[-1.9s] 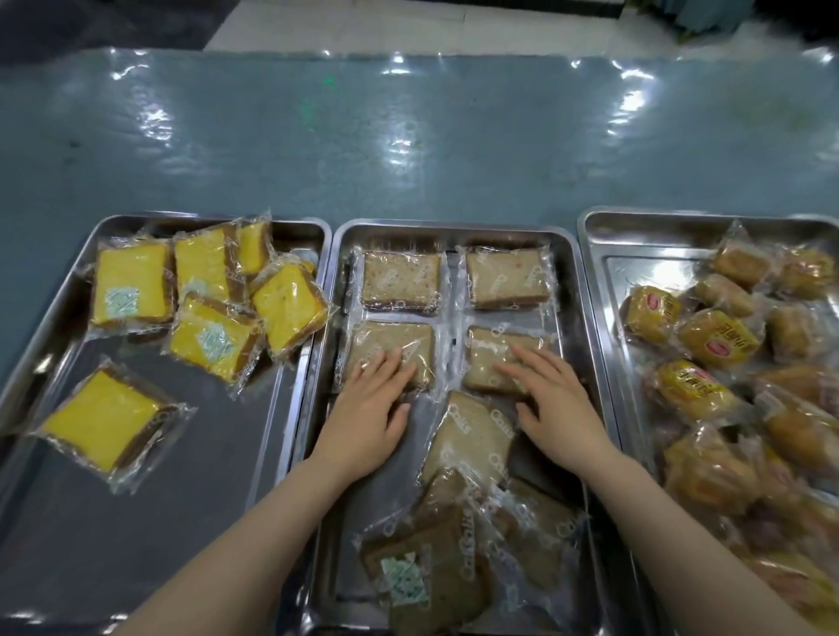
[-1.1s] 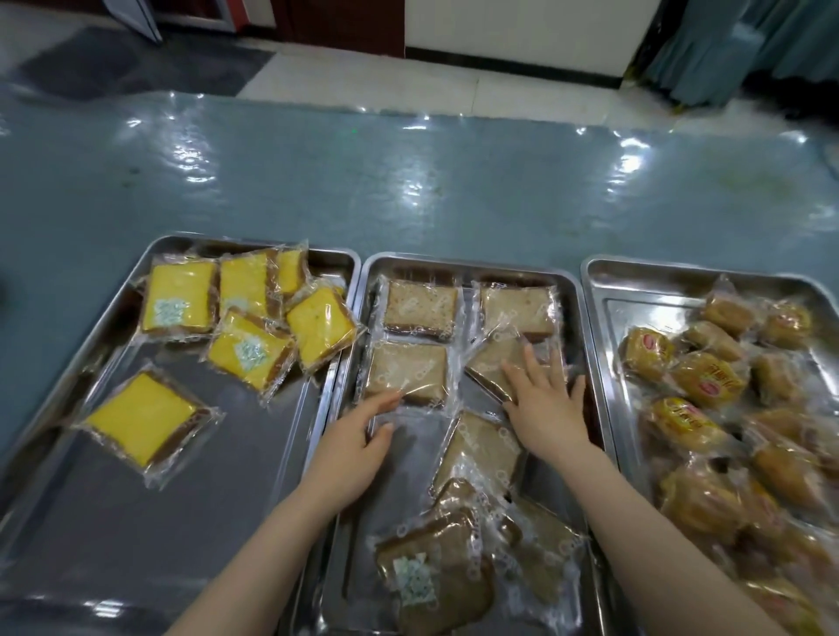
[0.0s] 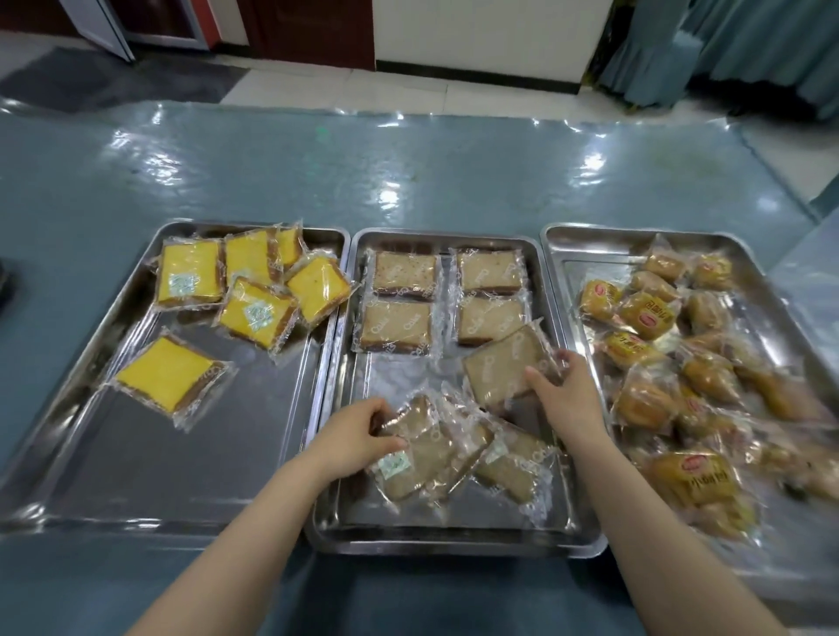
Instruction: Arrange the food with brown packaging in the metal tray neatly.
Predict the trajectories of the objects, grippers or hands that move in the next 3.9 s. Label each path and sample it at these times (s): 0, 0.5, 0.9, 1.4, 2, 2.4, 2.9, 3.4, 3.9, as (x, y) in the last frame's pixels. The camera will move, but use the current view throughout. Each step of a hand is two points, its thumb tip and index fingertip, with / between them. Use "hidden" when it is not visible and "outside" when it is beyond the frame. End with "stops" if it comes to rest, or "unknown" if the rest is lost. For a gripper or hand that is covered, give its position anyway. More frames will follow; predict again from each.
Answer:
brown wrapped bread slice: (509, 366) (501, 368) (503, 374) (502, 374) (502, 374) (502, 374) (502, 374) (502, 374) (503, 385)
brown wrapped bread slice: (410, 449) (376, 382) (402, 387) (396, 389) stops
brown wrapped bread slice: (456, 449) (456, 449) (456, 449) (459, 448) (408, 471) (405, 473) (401, 476) (408, 476) (408, 468)
brown wrapped bread slice: (515, 463) (515, 463) (515, 463) (515, 463) (495, 447) (507, 445) (504, 457) (510, 480) (518, 479)
left hand: (410, 444)/(394, 424) (362, 379)/(357, 361) (417, 421)/(402, 376) (434, 448)/(429, 393) (388, 500)/(394, 463) (396, 500)/(405, 453) (390, 495)/(412, 444) (425, 487)/(404, 424) (437, 445)/(412, 385)
right hand: (520, 369)/(550, 349) (480, 398)/(476, 377) (466, 434)/(475, 394) (483, 451)/(494, 430) (504, 486)/(498, 444) (543, 436)/(524, 415) (468, 479)/(461, 432) (495, 472)/(486, 427) (481, 428)/(481, 385)

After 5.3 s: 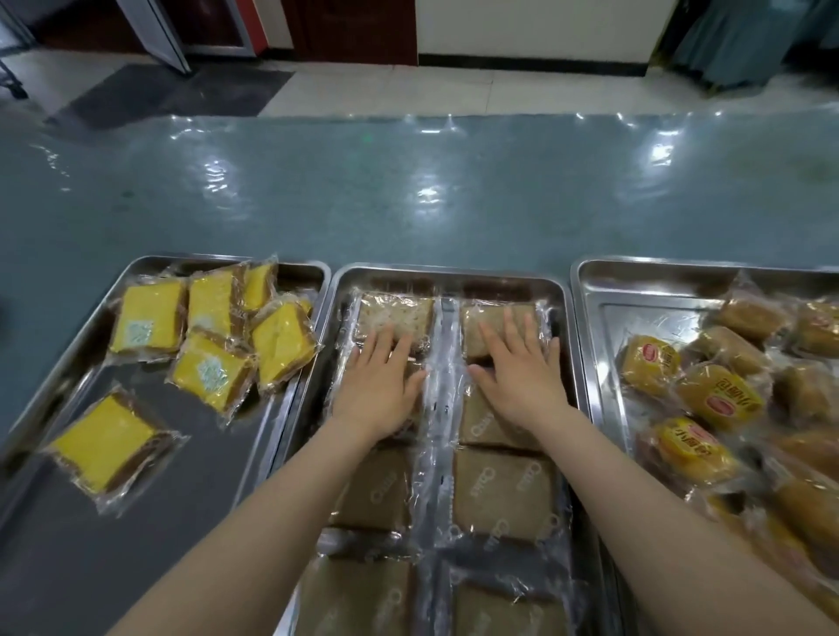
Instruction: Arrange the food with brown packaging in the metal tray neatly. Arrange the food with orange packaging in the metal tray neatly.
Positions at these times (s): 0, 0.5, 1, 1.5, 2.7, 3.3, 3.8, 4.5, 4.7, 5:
yellow wrapped bread slice: (105, 443) (105, 443) (110, 441) (78, 485) (31, 576) stops
yellow wrapped bread slice: (211, 370) (211, 370) (211, 371) (211, 449) (182, 555) (184, 584) stops
yellow wrapped bread slice: (282, 342) (282, 342) (282, 342) (282, 342) (282, 342) (282, 342) (265, 351) (186, 466) (177, 482) (188, 481)
yellow wrapped bread slice: (148, 317) (148, 317) (148, 317) (148, 317) (148, 317) (148, 317) (148, 317) (75, 367) (50, 389) (68, 465)
left hand: (423, 366)/(408, 322) (240, 409)/(224, 351) (115, 452)/(125, 399) (80, 506)/(71, 442) (14, 581)/(13, 560) (40, 501)/(56, 470) (107, 378)/(101, 356) (32, 389)/(21, 380) (7, 406)/outside (13, 474)/(13, 468)
right hand: (471, 360)/(482, 312) (305, 394)/(313, 350) (190, 420)/(201, 368) (184, 489)/(201, 467) (111, 603)/(135, 552) (182, 477)/(186, 458) (258, 370)/(283, 333) (204, 472)/(189, 425) (194, 482)/(193, 443) (196, 429)/(193, 395)

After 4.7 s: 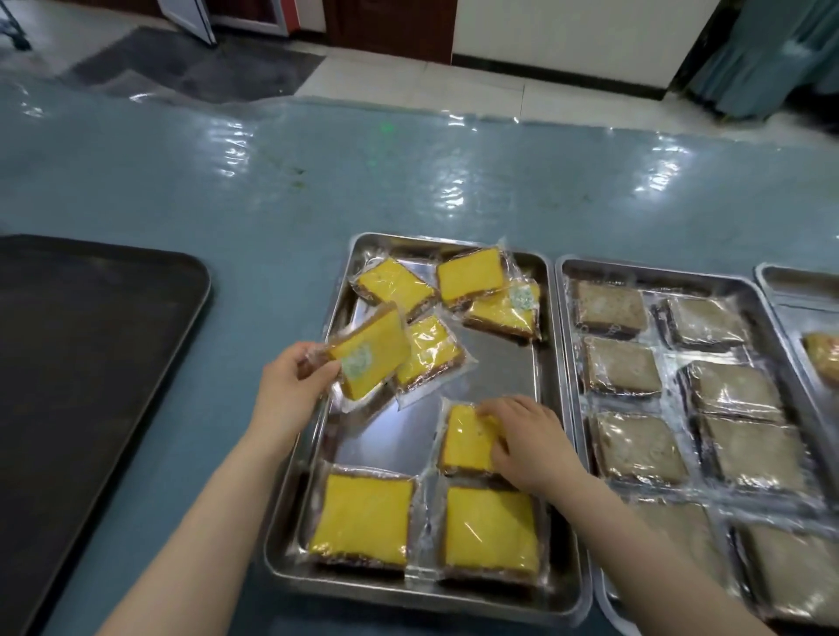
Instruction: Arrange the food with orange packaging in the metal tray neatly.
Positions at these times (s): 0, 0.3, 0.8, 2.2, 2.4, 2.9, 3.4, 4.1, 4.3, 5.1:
yellow wrapped bread slice: (370, 351) (391, 420) (394, 426) (379, 428) stops
yellow wrapped bread slice: (426, 350) (426, 350) (424, 343) (386, 358) (387, 360) (387, 358) (384, 360) (394, 366) stops
yellow wrapped bread slice: (471, 275) (471, 275) (471, 275) (471, 275) (471, 275) (477, 277) (486, 370) stops
yellow wrapped bread slice: (506, 307) (506, 307) (506, 307) (506, 307) (506, 307) (506, 307) (506, 307) (498, 295) (481, 291) (485, 290)
left hand: (336, 365)/(337, 355) (337, 427)/(361, 420) (355, 427)/(378, 406) (408, 395)/(400, 347) (410, 397)/(399, 348) (410, 394)/(398, 344) (409, 395)/(398, 347) (432, 330)/(420, 298) (435, 322)/(417, 286) (424, 323)/(409, 282)
right hand: (496, 439)/(476, 406) (491, 393)/(480, 363) (433, 362)/(427, 336) (408, 316)/(404, 316) (417, 325)/(408, 312) (474, 287)/(474, 275) (483, 393)/(479, 372) (489, 323)/(494, 296) (493, 290)/(489, 286) (454, 301)/(457, 270)

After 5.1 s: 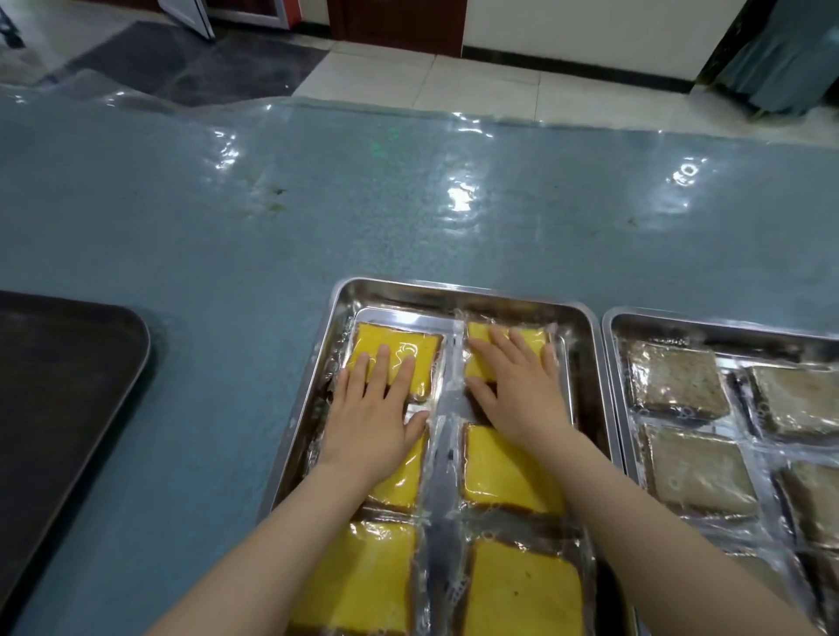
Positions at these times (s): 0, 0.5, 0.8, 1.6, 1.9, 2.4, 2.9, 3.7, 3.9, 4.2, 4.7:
yellow wrapped bread slice: (522, 591) (522, 591) (522, 591) (515, 594) (519, 591) (524, 553) stops
yellow wrapped bread slice: (357, 577) (357, 577) (357, 577) (361, 581) (356, 565) (381, 520) (381, 520) (381, 520) (381, 520) (381, 520) hidden
yellow wrapped bread slice: (388, 468) (388, 468) (391, 445) (395, 419) stops
yellow wrapped bread slice: (395, 361) (404, 333) stops
yellow wrapped bread slice: (511, 469) (511, 469) (511, 462) (513, 433) stops
left hand: (427, 405)/(407, 346) (441, 382)/(419, 320) (433, 463)/(406, 385) (379, 610)/(349, 505) outside/(391, 578) outside/(382, 611) outside/(433, 584) outside outside outside outside
right hand: (467, 371)/(471, 326) (469, 380)/(480, 327) (495, 429)/(520, 363) (509, 604)/(505, 525) outside/(493, 584) outside/(505, 596) outside/(568, 609) outside outside outside outside

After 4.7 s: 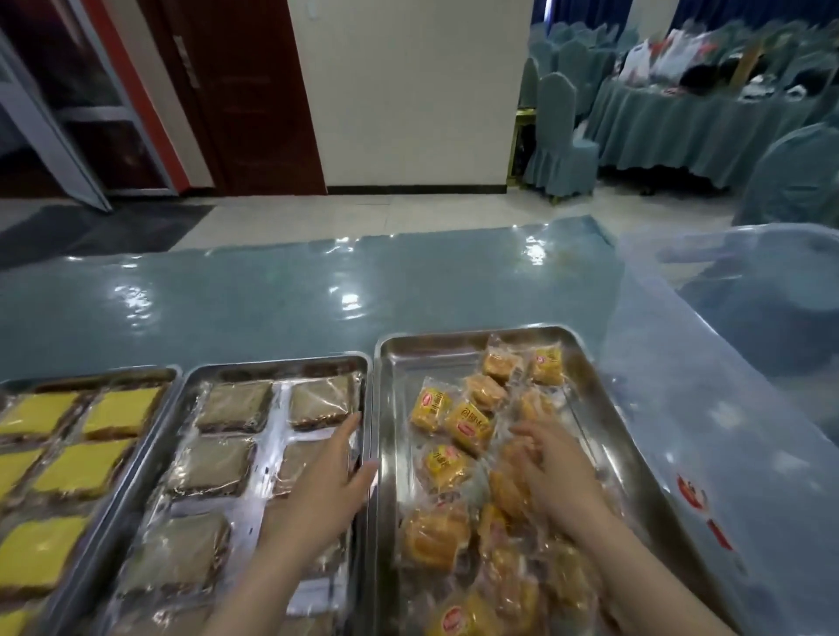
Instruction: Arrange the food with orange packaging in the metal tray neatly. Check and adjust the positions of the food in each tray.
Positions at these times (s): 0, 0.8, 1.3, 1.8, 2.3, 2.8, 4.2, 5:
small bun in orange wrapper: (430, 408) (431, 399) (424, 380) (427, 377) (424, 376) stops
small bun in orange wrapper: (469, 426) (457, 427) (480, 417) (492, 352) (471, 369) stops
small bun in orange wrapper: (446, 467) (446, 467) (446, 467) (446, 467) (446, 467) (446, 467) (429, 409) (425, 417)
small bun in orange wrapper: (485, 391) (485, 391) (485, 391) (485, 391) (485, 391) (485, 391) (503, 429) (493, 412)
left hand: (380, 458)/(362, 407) (445, 441)/(432, 394) (417, 418)/(421, 366) (425, 399)/(430, 359) (445, 423)/(433, 381) (431, 426)/(432, 389) (455, 436)/(439, 392) (455, 460)/(443, 408)
right hand: (515, 449)/(505, 427) (448, 428)/(452, 390) (463, 418)/(476, 378) (494, 337)/(506, 342) (475, 349)/(478, 327) (460, 380)/(461, 348) (496, 452)/(495, 415) (503, 411)/(499, 391)

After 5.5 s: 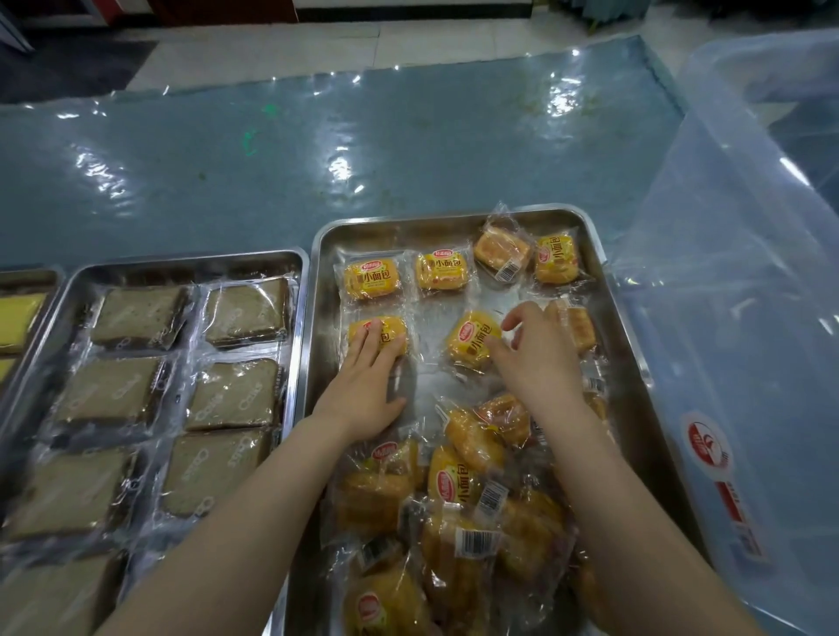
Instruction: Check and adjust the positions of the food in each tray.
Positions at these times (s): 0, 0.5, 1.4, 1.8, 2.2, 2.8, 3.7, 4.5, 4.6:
small bun in orange wrapper: (475, 338) (457, 318) (455, 323) (455, 323) (455, 323) (455, 323) (467, 319) stops
small bun in orange wrapper: (502, 249) (502, 249) (495, 246) (496, 231) (473, 252) (504, 253) (508, 266) stops
small bun in orange wrapper: (556, 258) (556, 258) (556, 258) (556, 258) (556, 258) (559, 283) (564, 316) (542, 321) (539, 319)
left hand: (403, 396)/(400, 327) (397, 392)/(400, 328) (364, 380)/(358, 323) (364, 379)/(358, 328) (361, 381)/(353, 326) (361, 376)/(350, 322) (491, 336)/(465, 261) (485, 350)/(463, 270) (483, 350)/(463, 271)
right hand: (485, 333)/(501, 320) (431, 332)/(459, 300) (489, 278)/(486, 244) (500, 239)/(508, 222) (477, 232)/(483, 237) (518, 225)/(539, 212) (551, 343)/(565, 301) (520, 317)/(546, 283) (516, 303)/(533, 264)

